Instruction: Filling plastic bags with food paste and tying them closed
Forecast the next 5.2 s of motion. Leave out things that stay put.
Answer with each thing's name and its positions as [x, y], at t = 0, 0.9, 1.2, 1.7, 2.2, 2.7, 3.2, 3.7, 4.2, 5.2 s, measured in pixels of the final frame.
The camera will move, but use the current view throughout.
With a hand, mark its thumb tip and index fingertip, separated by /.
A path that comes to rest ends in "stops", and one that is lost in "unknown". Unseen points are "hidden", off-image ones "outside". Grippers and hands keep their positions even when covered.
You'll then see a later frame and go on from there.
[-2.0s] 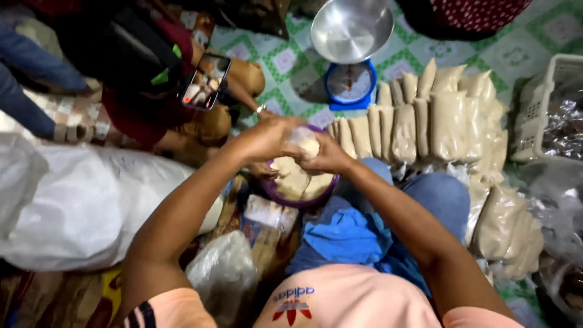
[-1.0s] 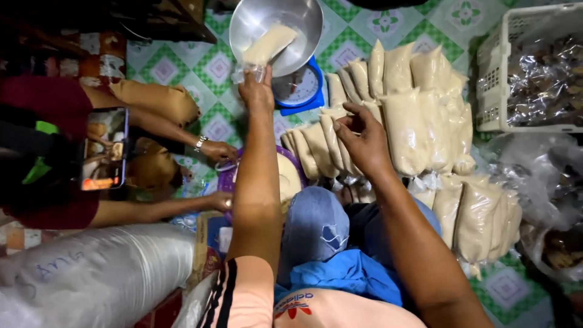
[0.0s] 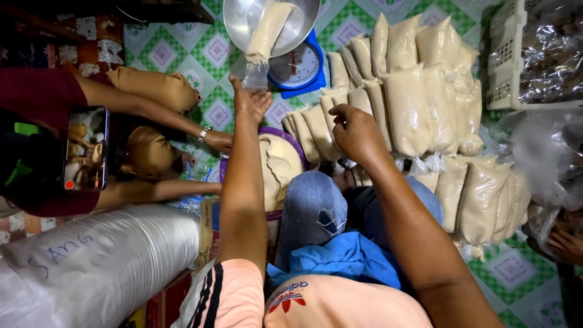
clear plastic bag filled with beige paste: [268, 32] [265, 28] [267, 20] [233, 19] outside outside outside [284, 307] [290, 316] [324, 313]
left hand: [228, 73]/[257, 87] [251, 71]/[254, 74] [245, 14]/[248, 21] outside outside outside outside outside outside outside/[275, 324]
right hand: [340, 127]/[332, 116] [335, 131]/[328, 118] [334, 132]/[330, 117] [320, 113]/[337, 66] outside outside outside [287, 286]/[289, 283] [289, 284]/[280, 280] [301, 295]/[301, 286]

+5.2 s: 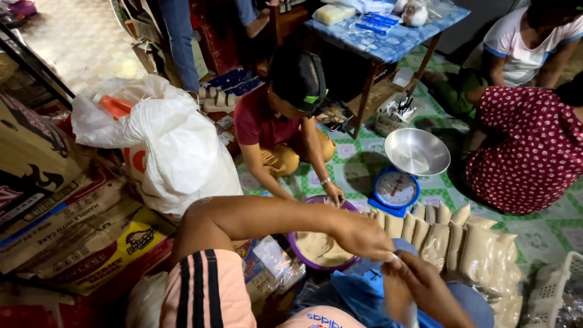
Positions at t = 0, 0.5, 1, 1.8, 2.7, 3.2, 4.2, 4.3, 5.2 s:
clear plastic bag filled with beige paste: [398, 293] [401, 292] [405, 293] [387, 261] [372, 232] [406, 265] [382, 253] [381, 254] [388, 259]
left hand: [392, 260]/[374, 260] [410, 255]/[434, 255] [405, 253]/[399, 248] [394, 224]/[394, 224] [419, 241]/[427, 242] [415, 245]/[427, 240] [399, 236]/[392, 229] [398, 237]/[395, 235] [404, 243]/[409, 241]
right hand: [395, 264]/[386, 268] [422, 259]/[401, 260] [407, 264]/[394, 274] [411, 257]/[403, 227] [428, 222]/[419, 210] [433, 256]/[427, 240] [396, 241]/[401, 234] [395, 241]/[400, 233] [402, 252]/[405, 248]

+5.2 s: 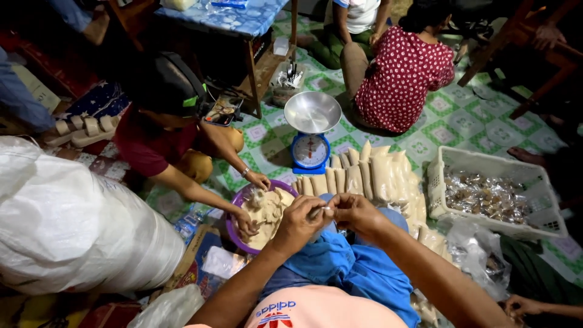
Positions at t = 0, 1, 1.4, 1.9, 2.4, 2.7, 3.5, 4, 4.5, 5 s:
clear plastic bag filled with beige paste: [318, 228] [315, 228] [314, 226] [308, 232] [309, 239] [306, 199] [345, 211] [401, 203] [463, 284] outside
left hand: [322, 208]/[324, 205] [321, 210]/[320, 205] [323, 197]/[324, 197] [330, 194]/[333, 203] [322, 187]/[325, 198] [267, 154]/[274, 159] [320, 212]/[319, 200] [374, 205]/[371, 195] [325, 190]/[326, 181] [295, 195]/[296, 189]
right hand: [327, 214]/[328, 210] [321, 207]/[320, 204] [329, 190]/[324, 194] [332, 178]/[330, 184] [324, 178]/[324, 176] [342, 264]/[338, 194] [362, 212]/[365, 200] [405, 212]/[407, 212] [468, 287]/[469, 286] outside

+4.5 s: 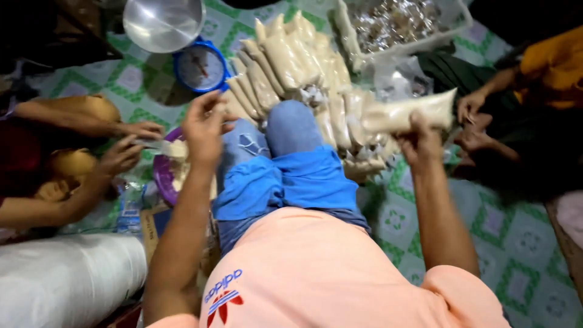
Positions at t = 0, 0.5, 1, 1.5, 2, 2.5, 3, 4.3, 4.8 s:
clear plastic bag filled with beige paste: [410, 114] [379, 177] [368, 158] [386, 150] [388, 144] [394, 142] [389, 142] hidden hidden
left hand: [221, 107]/[216, 94] [197, 130]/[193, 122] [177, 139]/[174, 132] [167, 140]/[162, 134] [136, 145]/[130, 140] [129, 168]/[124, 162] [138, 168]/[133, 162] [143, 195]/[139, 191] [139, 198]/[135, 194]
right hand: [415, 115]/[416, 112] [382, 171]/[381, 176] [357, 158]/[383, 158] [370, 153]/[384, 149] [375, 155]/[382, 149] [383, 151]/[386, 153] [397, 145]/[396, 141] [195, 141]/[194, 132] [185, 141]/[184, 134]

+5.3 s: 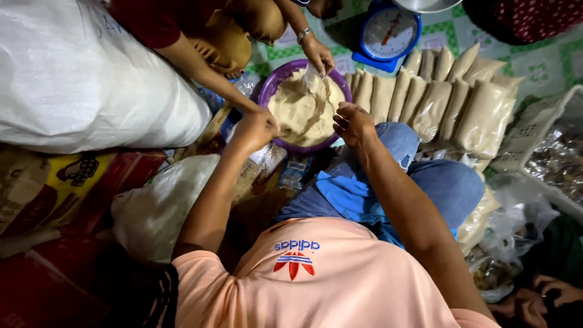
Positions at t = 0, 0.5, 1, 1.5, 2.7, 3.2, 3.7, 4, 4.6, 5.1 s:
left hand: [272, 132]/[276, 128] [286, 153]/[284, 151] [287, 157]/[283, 154] [290, 158]/[286, 153] [295, 162]/[295, 156] [284, 169]/[285, 165] [277, 170]/[273, 168] stops
right hand: [340, 109]/[342, 103] [343, 107]/[347, 100] [341, 96]/[345, 92] [343, 98]/[350, 94] [391, 119]/[387, 107] [396, 123]/[396, 112] [398, 123]/[397, 115] stops

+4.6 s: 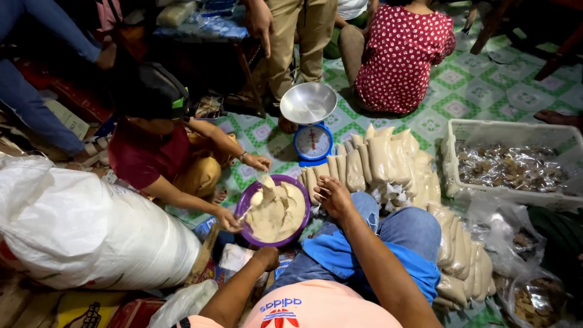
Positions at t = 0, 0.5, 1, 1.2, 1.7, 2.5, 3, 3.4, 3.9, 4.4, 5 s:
left hand: [273, 263]/[272, 264] [273, 265]/[271, 266] [274, 266]/[273, 266] [280, 269]/[277, 268] [278, 268]/[275, 268] [279, 270]/[276, 268] [280, 270]/[277, 267] [284, 274]/[276, 267] [283, 275]/[282, 272] [276, 281]/[276, 281] [269, 187]/[245, 182]

